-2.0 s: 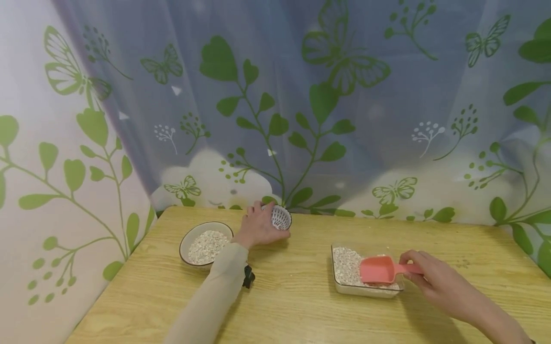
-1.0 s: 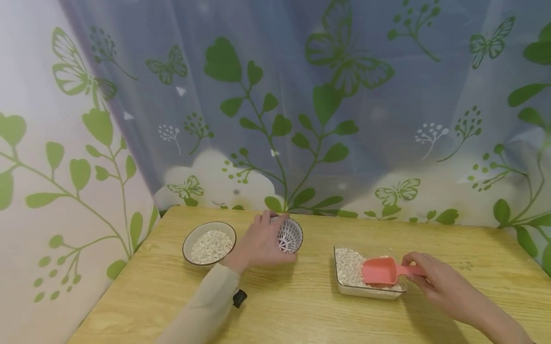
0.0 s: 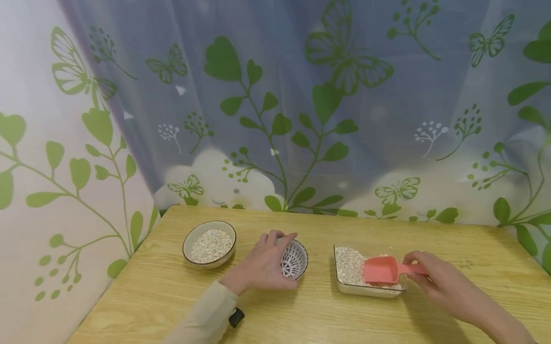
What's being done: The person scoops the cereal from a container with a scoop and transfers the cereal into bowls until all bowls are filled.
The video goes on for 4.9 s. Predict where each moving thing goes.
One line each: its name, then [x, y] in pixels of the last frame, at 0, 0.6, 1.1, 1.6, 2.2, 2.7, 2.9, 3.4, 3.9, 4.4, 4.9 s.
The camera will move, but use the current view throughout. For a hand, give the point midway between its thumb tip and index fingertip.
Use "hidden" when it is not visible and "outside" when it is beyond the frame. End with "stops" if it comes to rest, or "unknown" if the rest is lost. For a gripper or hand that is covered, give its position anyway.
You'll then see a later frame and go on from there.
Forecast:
pink plastic scoop: [387, 269] [390, 264] [393, 266] [371, 264] [399, 263] [394, 270] [390, 269] [379, 265] [379, 266] [383, 261] [395, 244]
left hand: [297, 253] [322, 254] [352, 256] [346, 258] [346, 256] [347, 257] [347, 257] [348, 257] [348, 257] [349, 257] [351, 253]
right hand: [398, 267] [401, 260] [401, 259] [383, 258] [405, 257] [397, 262] [394, 261] [383, 262] [384, 261] [396, 257] [407, 249]

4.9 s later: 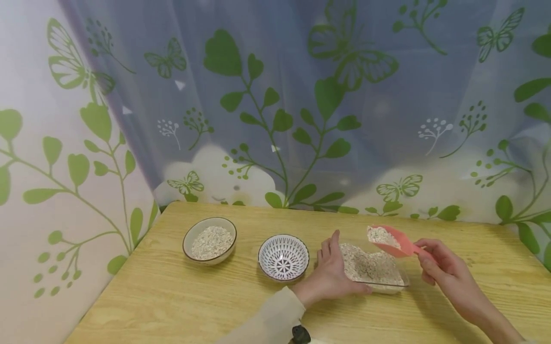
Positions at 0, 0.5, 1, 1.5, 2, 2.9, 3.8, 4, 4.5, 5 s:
pink plastic scoop: [397, 243] [395, 241] [384, 237] [366, 238] [340, 244] [319, 246] [352, 234] [367, 235] [384, 243] [388, 253]
black-and-white patterned bowl: [283, 258] [283, 258] [286, 257] [298, 258] [305, 258] [305, 257] [296, 251] stops
left hand: [352, 251] [318, 236] [284, 250] [296, 253] [301, 253] [301, 252] [304, 239] [322, 242] [350, 247] [350, 253]
right hand: [409, 248] [407, 245] [397, 242] [379, 240] [355, 243] [331, 249] [366, 236] [379, 236] [398, 240] [399, 248]

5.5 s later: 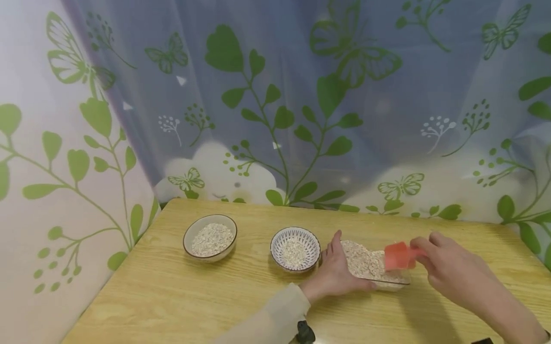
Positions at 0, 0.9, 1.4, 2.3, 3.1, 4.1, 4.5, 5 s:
pink plastic scoop: [401, 255] [383, 254] [376, 257] [374, 257] [383, 251] [392, 239] [392, 238] [375, 238]
left hand: [353, 250] [354, 251] [353, 250] [354, 250] [353, 250] [354, 245] [319, 235] [287, 236]
right hand: [406, 251] [391, 247] [382, 251] [377, 254] [392, 248] [398, 242] [399, 241] [384, 239]

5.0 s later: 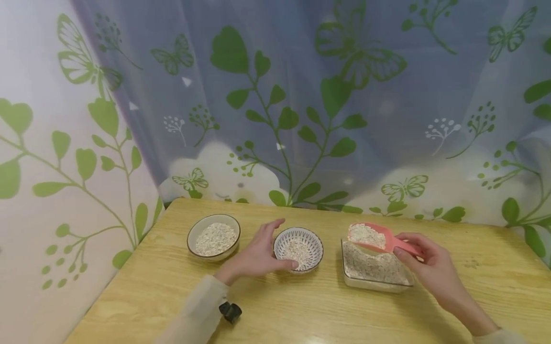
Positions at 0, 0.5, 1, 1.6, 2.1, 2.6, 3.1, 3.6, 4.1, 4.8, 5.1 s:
pink plastic scoop: [379, 239] [360, 236] [344, 237] [326, 239] [315, 241] [311, 244] [309, 242] [309, 239] [307, 235] [316, 236] [325, 233]
right hand: [388, 241] [371, 236] [355, 236] [335, 236] [323, 240] [319, 241] [318, 241] [319, 239] [319, 238] [327, 236] [337, 234]

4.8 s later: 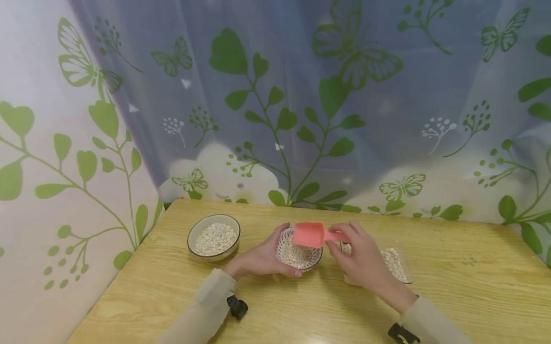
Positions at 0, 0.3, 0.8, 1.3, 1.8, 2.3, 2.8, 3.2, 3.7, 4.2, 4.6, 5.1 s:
pink plastic scoop: [315, 235] [324, 232] [357, 229] [385, 238] [400, 253] [383, 264] [399, 262] [407, 266] [386, 256] [377, 257] [378, 256] [385, 252]
left hand: [293, 242] [294, 237] [309, 231] [339, 238] [363, 247] [358, 249] [353, 250] [356, 250] stops
right hand: [326, 235] [335, 233] [367, 229] [395, 236] [409, 248] [389, 257] [403, 255] [407, 254] [389, 251] [381, 253] [384, 252] [395, 249]

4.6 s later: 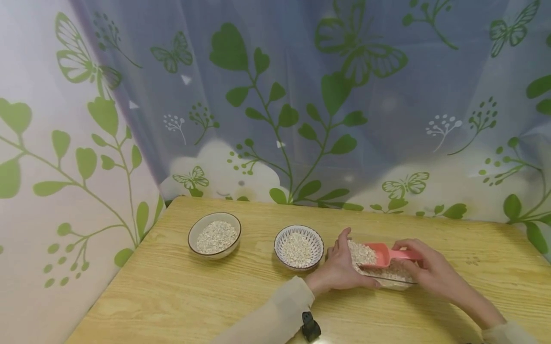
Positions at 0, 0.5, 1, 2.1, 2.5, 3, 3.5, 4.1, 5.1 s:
pink plastic scoop: [381, 255] [387, 251] [402, 236] [398, 233] [388, 231] [366, 226] [336, 229] [315, 240] [315, 234]
left hand: [361, 248] [361, 248] [361, 248] [337, 237] [301, 227] [294, 239] stops
right hand: [386, 251] [397, 248] [410, 241] [408, 238] [399, 235] [379, 227] [349, 230] [327, 238] [323, 235]

